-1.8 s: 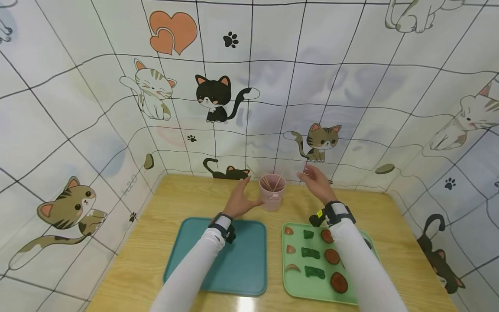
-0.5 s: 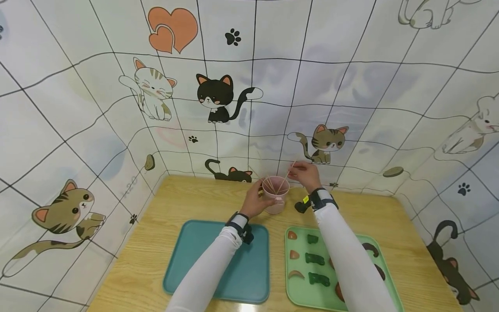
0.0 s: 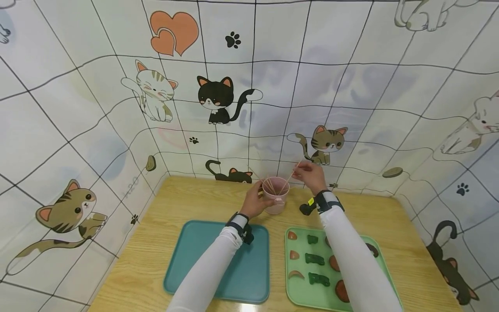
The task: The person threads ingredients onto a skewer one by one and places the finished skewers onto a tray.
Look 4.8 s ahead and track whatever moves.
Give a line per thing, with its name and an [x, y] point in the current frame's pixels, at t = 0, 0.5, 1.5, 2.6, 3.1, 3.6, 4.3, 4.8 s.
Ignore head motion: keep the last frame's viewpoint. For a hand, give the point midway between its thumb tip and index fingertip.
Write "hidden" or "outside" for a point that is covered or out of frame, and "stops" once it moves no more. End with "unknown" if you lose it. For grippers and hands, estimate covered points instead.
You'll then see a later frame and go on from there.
thin wooden skewer: [287, 181] [292, 175] [300, 174] [282, 214] [277, 223] [268, 226] [255, 217] [249, 218]
left hand: [276, 190] [275, 191] [253, 196] [266, 238] [261, 246] [255, 246] [241, 243] [235, 243]
right hand: [298, 168] [304, 161] [312, 165] [293, 206] [290, 214] [287, 214] [334, 210] [359, 225]

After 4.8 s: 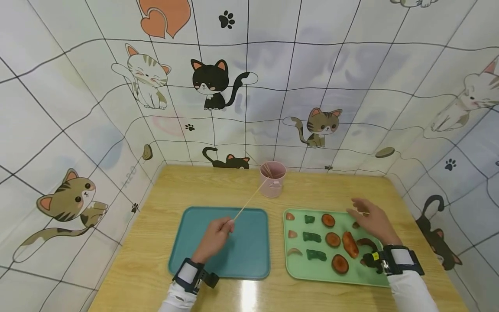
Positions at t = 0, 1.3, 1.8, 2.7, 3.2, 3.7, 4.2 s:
thin wooden skewer: [248, 203] [249, 208] [249, 209] [252, 228] [270, 223] stops
curved dark red toy octopus tentacle: [358, 225] [358, 222] [350, 213] [320, 200] [310, 200] [305, 203] [300, 203]
left hand: [235, 227] [236, 232] [237, 232] [249, 239] [256, 244] stops
right hand: [353, 204] [359, 223] [349, 211] [322, 197] [310, 197] [305, 200] [301, 201]

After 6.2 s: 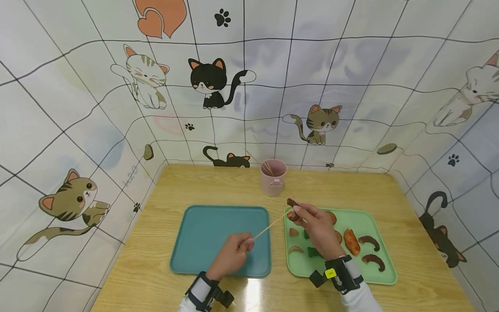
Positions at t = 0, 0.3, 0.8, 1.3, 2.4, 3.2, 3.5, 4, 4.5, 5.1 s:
thin wooden skewer: [269, 226] [269, 227] [269, 227] [270, 229] [271, 220] [269, 220] [266, 218] [261, 216] [256, 215] [252, 216]
curved dark red toy octopus tentacle: [296, 208] [295, 208] [295, 208] [295, 209] [268, 223] [266, 224] [263, 223] [258, 221] [252, 221] [248, 222]
left hand: [254, 246] [254, 246] [254, 247] [255, 248] [258, 241] [254, 241] [251, 240] [245, 239] [241, 238] [236, 239]
right hand: [297, 208] [297, 208] [297, 208] [295, 211] [272, 225] [269, 225] [276, 219] [300, 213] [343, 209] [361, 229]

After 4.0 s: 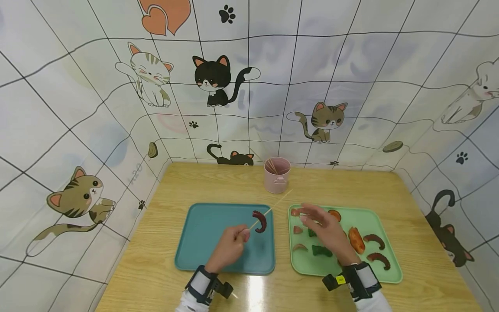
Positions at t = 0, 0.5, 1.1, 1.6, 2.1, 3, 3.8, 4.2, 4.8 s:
thin wooden skewer: [265, 214] [261, 213] [256, 214] [256, 213] [256, 214] [254, 223] [260, 230] [272, 224] [273, 224]
curved dark red toy octopus tentacle: [262, 219] [257, 219] [252, 220] [251, 220] [251, 220] [256, 223] [267, 227] stops
curved dark red toy octopus tentacle: [376, 239] [376, 239] [376, 239] [374, 236] [373, 235] [361, 210] [319, 200] [308, 201] [305, 203]
left hand: [249, 237] [245, 236] [240, 237] [240, 237] [240, 237] [244, 239] [254, 243] [256, 245] [257, 246]
right hand: [305, 212] [348, 208] [366, 227] [373, 237] [374, 234] [363, 206] [321, 196] [309, 198] [306, 199]

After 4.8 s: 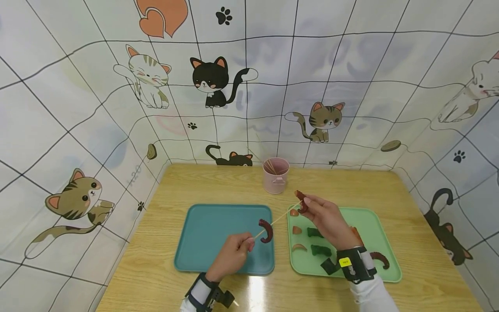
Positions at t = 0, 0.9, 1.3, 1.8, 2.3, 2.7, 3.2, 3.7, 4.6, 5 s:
curved dark red toy octopus tentacle: [302, 202] [297, 205] [297, 206] [296, 208] [297, 209] [296, 209] [295, 210] [295, 209] [289, 214] [287, 215]
right hand: [304, 198] [299, 205] [300, 207] [298, 208] [299, 209] [298, 210] [298, 210] [297, 211] [290, 215] [290, 216]

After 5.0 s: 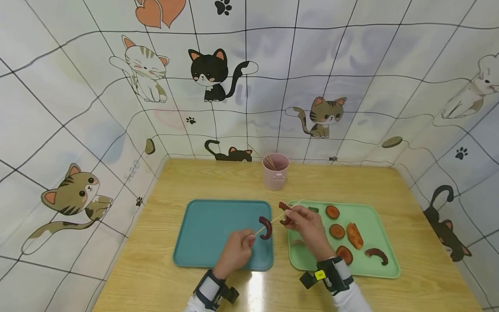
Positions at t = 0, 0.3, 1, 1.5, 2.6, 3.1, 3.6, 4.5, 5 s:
thin wooden skewer: [274, 220] [275, 221] [273, 219] [262, 215] [253, 210] [252, 211] [253, 213] [259, 219] [267, 222]
curved dark red toy octopus tentacle: [268, 226] [270, 226] [269, 224] [260, 218] [248, 216] [248, 217] [249, 218] [257, 223] [263, 226]
curved dark red toy octopus tentacle: [287, 211] [286, 213] [282, 213] [272, 208] [259, 206] [259, 206] [260, 208] [270, 212] [276, 216]
curved dark red toy octopus tentacle: [378, 253] [378, 253] [378, 253] [378, 253] [378, 253] [377, 249] [377, 249] [344, 210] [318, 204]
left hand: [254, 243] [253, 242] [255, 239] [247, 234] [236, 232] [236, 232] [237, 234] [244, 238] [249, 241]
right hand: [289, 213] [287, 215] [285, 216] [308, 207] [370, 239] [374, 251] [375, 249] [347, 207] [320, 202]

